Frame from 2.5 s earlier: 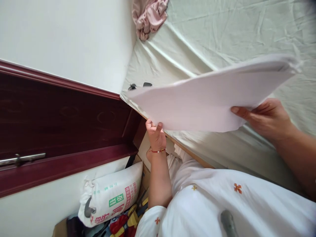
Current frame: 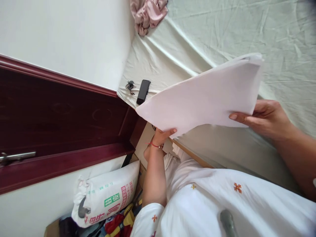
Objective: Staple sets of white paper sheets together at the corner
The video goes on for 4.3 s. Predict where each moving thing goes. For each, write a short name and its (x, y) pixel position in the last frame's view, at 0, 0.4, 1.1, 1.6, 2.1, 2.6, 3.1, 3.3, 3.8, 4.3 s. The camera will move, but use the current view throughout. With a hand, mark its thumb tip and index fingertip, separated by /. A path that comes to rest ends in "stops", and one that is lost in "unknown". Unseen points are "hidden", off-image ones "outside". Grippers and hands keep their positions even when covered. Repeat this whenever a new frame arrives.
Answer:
stack of white paper sheets: (205, 99) (207, 103) (209, 103) (185, 95) (193, 128) (209, 133) (213, 128) stops
left hand: (176, 130)/(171, 122) (176, 130)/(171, 124) (174, 126)/(173, 120) (158, 124)/(158, 123) (159, 133)/(158, 135) (170, 130)/(162, 135) (177, 119)/(173, 125) (176, 120)/(170, 124) (173, 120)/(169, 122) (167, 119)/(164, 119)

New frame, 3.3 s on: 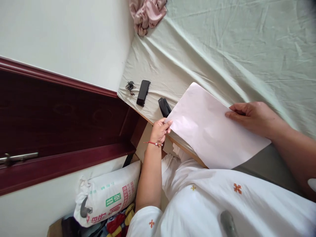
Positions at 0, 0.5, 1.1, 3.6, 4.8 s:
left hand: (175, 121)/(169, 124) (172, 120)/(168, 122) (167, 119)/(164, 119) (164, 117)/(159, 110) (166, 120)/(171, 113)

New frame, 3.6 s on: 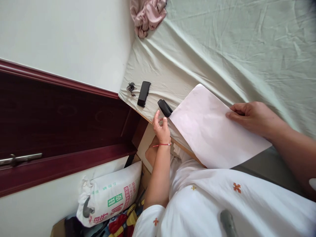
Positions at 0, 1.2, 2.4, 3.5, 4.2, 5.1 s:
stack of white paper sheets: (215, 129) (217, 128) (209, 112) (214, 121) (215, 117) (213, 116)
left hand: (164, 117)/(159, 110) (167, 120)/(171, 113) (170, 126)/(181, 122) (180, 126)/(181, 130) (179, 125)/(174, 122) (181, 127)/(174, 127)
right hand: (227, 114)/(229, 119) (227, 115)/(229, 119) (228, 107)/(230, 112) (225, 113)/(233, 116) (226, 111)/(226, 110) (226, 111)/(225, 110)

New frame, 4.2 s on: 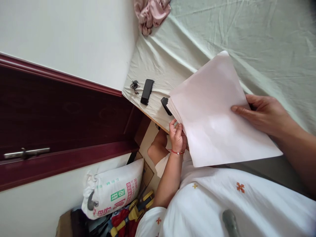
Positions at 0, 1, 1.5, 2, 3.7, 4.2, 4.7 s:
left hand: (182, 123)/(177, 121) (184, 125)/(176, 125) (183, 124)/(180, 125) (180, 124)/(176, 124) (183, 124)/(175, 122) (177, 124)/(182, 122) (185, 125)/(182, 128)

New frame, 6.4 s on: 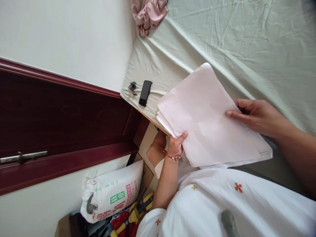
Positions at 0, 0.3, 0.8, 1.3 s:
stack of white paper sheets: (208, 120) (179, 109) (175, 96) (182, 106)
left hand: (187, 132)/(183, 123) (172, 129)/(167, 123) (174, 128)/(166, 120) (177, 129)/(170, 122)
right hand: (224, 114)/(237, 119) (223, 122)/(221, 116) (224, 120)/(218, 109) (226, 115)/(224, 114)

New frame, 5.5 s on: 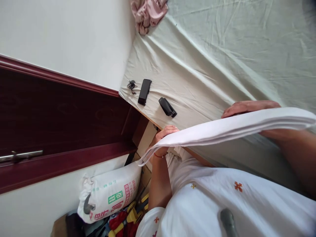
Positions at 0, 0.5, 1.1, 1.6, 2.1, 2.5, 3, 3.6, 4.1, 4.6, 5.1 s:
stack of white paper sheets: (220, 130) (213, 118) (205, 116) (201, 103) (196, 106) (206, 122) (215, 130) (214, 131) (214, 127) stops
left hand: (176, 136)/(173, 133) (175, 136)/(171, 132) (177, 134)/(174, 129) (170, 129)/(168, 123) (165, 129)/(166, 124) (172, 129)/(174, 133) (179, 128)/(166, 136) (177, 124)/(176, 130) (173, 121)/(174, 119) unknown
right hand: (243, 124)/(227, 117) (227, 126)/(224, 121) (224, 126)/(222, 121) (222, 123)/(227, 125) unknown

